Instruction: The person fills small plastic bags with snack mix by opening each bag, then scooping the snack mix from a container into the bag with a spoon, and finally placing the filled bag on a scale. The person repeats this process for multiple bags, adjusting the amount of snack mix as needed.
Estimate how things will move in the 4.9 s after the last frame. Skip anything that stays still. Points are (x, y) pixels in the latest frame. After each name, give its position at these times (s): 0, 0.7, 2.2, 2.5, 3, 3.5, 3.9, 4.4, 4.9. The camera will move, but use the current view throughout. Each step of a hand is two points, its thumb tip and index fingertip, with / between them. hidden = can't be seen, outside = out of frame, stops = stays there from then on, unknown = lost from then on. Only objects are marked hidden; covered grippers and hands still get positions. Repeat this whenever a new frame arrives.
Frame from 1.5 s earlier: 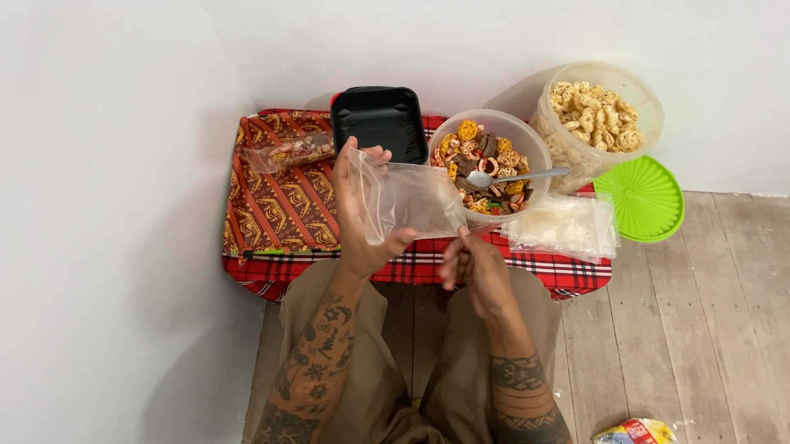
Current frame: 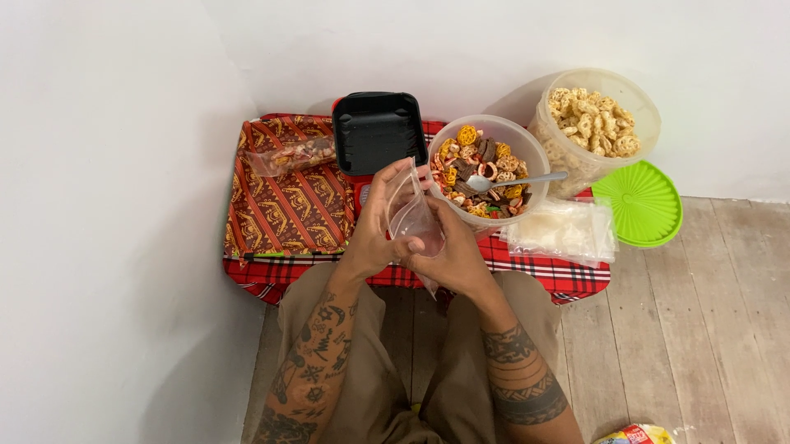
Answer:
small clear plastic bag: (416, 226) (419, 232) (391, 211) (386, 208) (393, 219) (395, 219) (399, 218) (402, 205) (406, 209)
left hand: (424, 249)/(410, 160) (423, 216)/(421, 168) (434, 204)/(329, 167) (420, 201)/(341, 158) (437, 236)/(416, 164) (435, 235)/(418, 167) (442, 236)/(425, 168) (426, 223)/(388, 157) (434, 224)/(391, 160)
right hand: (396, 253)/(413, 201) (429, 215)/(425, 192) (414, 227)/(414, 220) (406, 236)/(408, 213) (435, 213)/(436, 201) (418, 225)/(424, 222) (446, 213)/(447, 218) (583, 191)/(629, 191) (561, 189)/(560, 181)

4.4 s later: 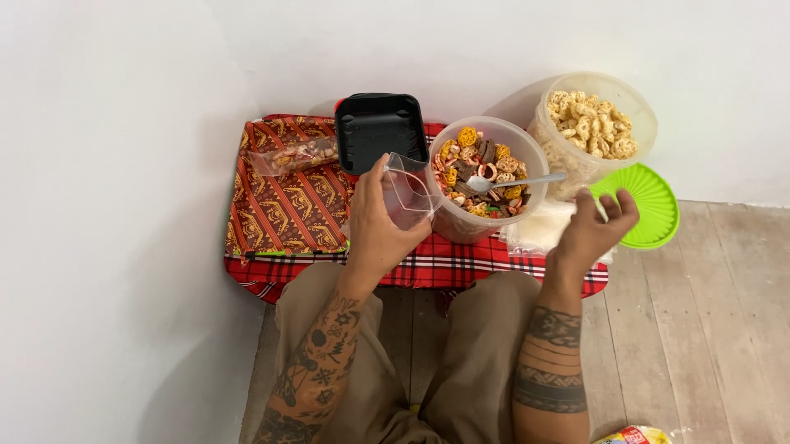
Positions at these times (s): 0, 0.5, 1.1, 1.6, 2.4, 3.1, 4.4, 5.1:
metal spoon: (513, 181) (513, 181) (505, 157) (516, 151) (505, 166) (500, 161) (454, 184) (519, 155)
left hand: (426, 222)/(388, 155) (434, 223)/(391, 159) (435, 220)/(387, 155) (439, 217)/(389, 153) (439, 217)/(390, 155) (441, 219)/(390, 154) (440, 232)/(411, 172) (440, 221)/(402, 163)
right hand: (581, 190)/(626, 190) (559, 188)/(558, 180) (531, 136)/(538, 140) (542, 145)/(535, 140) (531, 164)/(526, 160) (527, 157)/(520, 154) (474, 171)/(468, 167) (556, 150)/(550, 145)

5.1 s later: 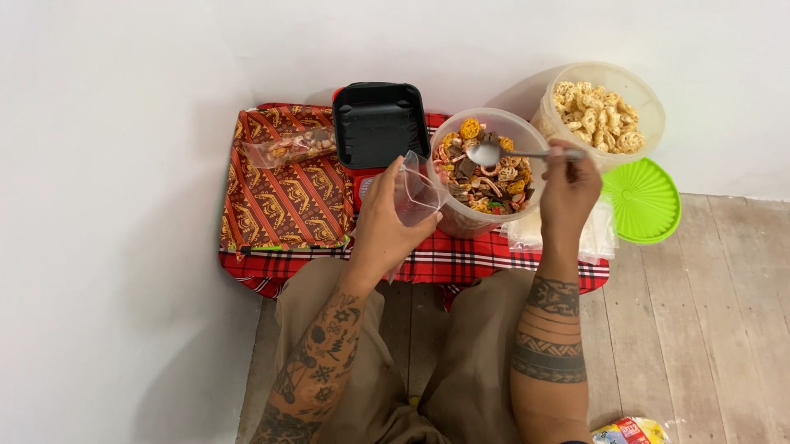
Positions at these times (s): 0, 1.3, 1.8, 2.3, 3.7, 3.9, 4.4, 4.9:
metal spoon: (522, 154) (488, 167) (490, 165) (511, 157) (451, 187) (452, 183) (459, 182) (527, 153)
left hand: (439, 220)/(401, 159) (439, 217)/(400, 157) (438, 217)/(399, 159) (441, 221)/(401, 159) (438, 227)/(409, 167) stops
right hand: (559, 148)/(553, 143) (507, 166)/(495, 162) (521, 161)/(509, 156) (544, 156)/(534, 149) (472, 177)/(456, 176) (490, 162)/(477, 159) (497, 162)/(486, 159) (582, 147)/(573, 142)

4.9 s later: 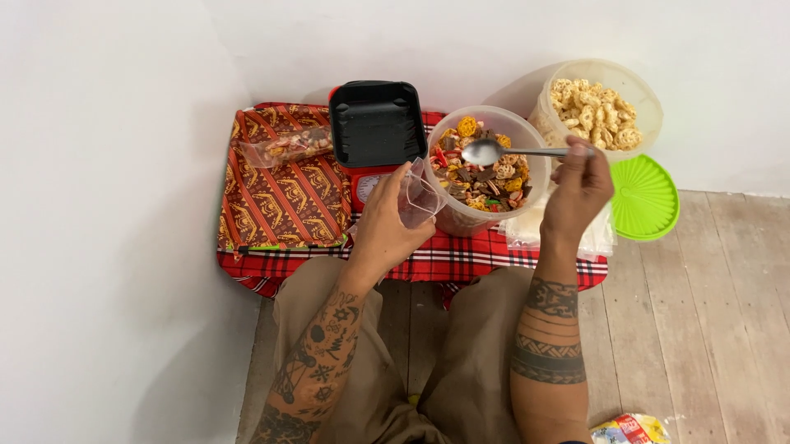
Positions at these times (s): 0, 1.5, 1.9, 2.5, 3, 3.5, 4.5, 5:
metal spoon: (525, 150) (487, 168) (488, 165) (522, 152) (495, 176) (448, 188) stops
right hand: (581, 144)/(571, 138) (514, 159)/(503, 163) (521, 156)/(510, 152) (566, 146)/(552, 141) (538, 152)/(522, 152) (477, 162)/(462, 160) (467, 169)/(455, 165) (463, 175)/(450, 172)

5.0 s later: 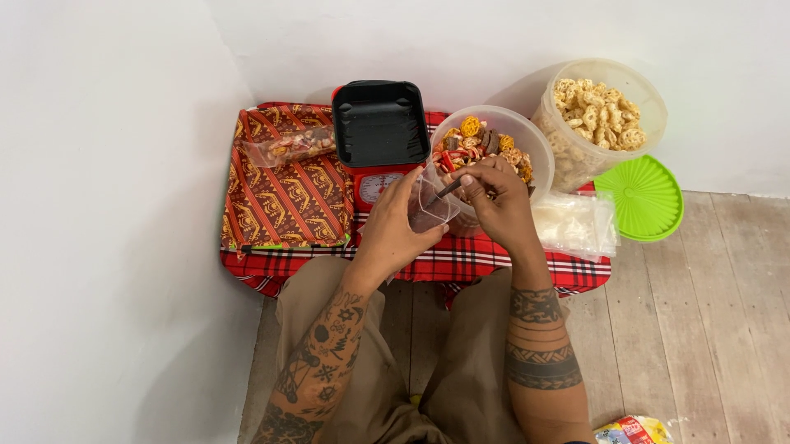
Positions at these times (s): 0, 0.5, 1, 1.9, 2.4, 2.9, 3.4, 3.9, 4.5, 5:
metal spoon: (447, 189) (444, 190) (446, 189) (446, 189) (441, 193) (443, 190) (465, 180) (515, 163) (496, 171) (490, 172)
right hand: (465, 175)/(453, 172) (458, 179)/(447, 176) (464, 176)/(454, 173) (463, 176)/(453, 172) (449, 186)/(445, 181) (460, 183)/(450, 176) (519, 153)/(509, 151) (569, 148)/(564, 141) (528, 161)/(521, 160) (526, 164)/(517, 161)

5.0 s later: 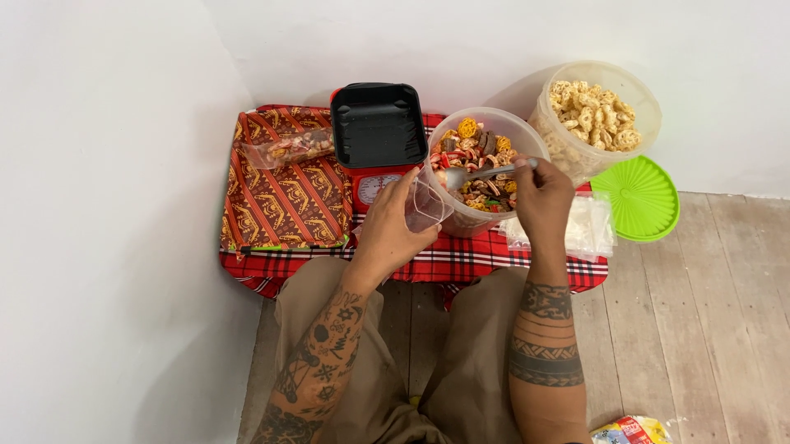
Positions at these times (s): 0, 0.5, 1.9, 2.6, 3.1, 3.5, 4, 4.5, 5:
metal spoon: (488, 173) (496, 168) (440, 188) (441, 193) (507, 163) (498, 169) (504, 169) (511, 170) (516, 170)
right hand: (524, 164)/(515, 161) (536, 160)/(527, 152) (455, 179)/(449, 174) (455, 182)/(451, 175) (582, 152)/(576, 145) (539, 163)/(535, 156) (541, 154)/(529, 152) (555, 157)/(541, 158) (556, 159)/(543, 159)

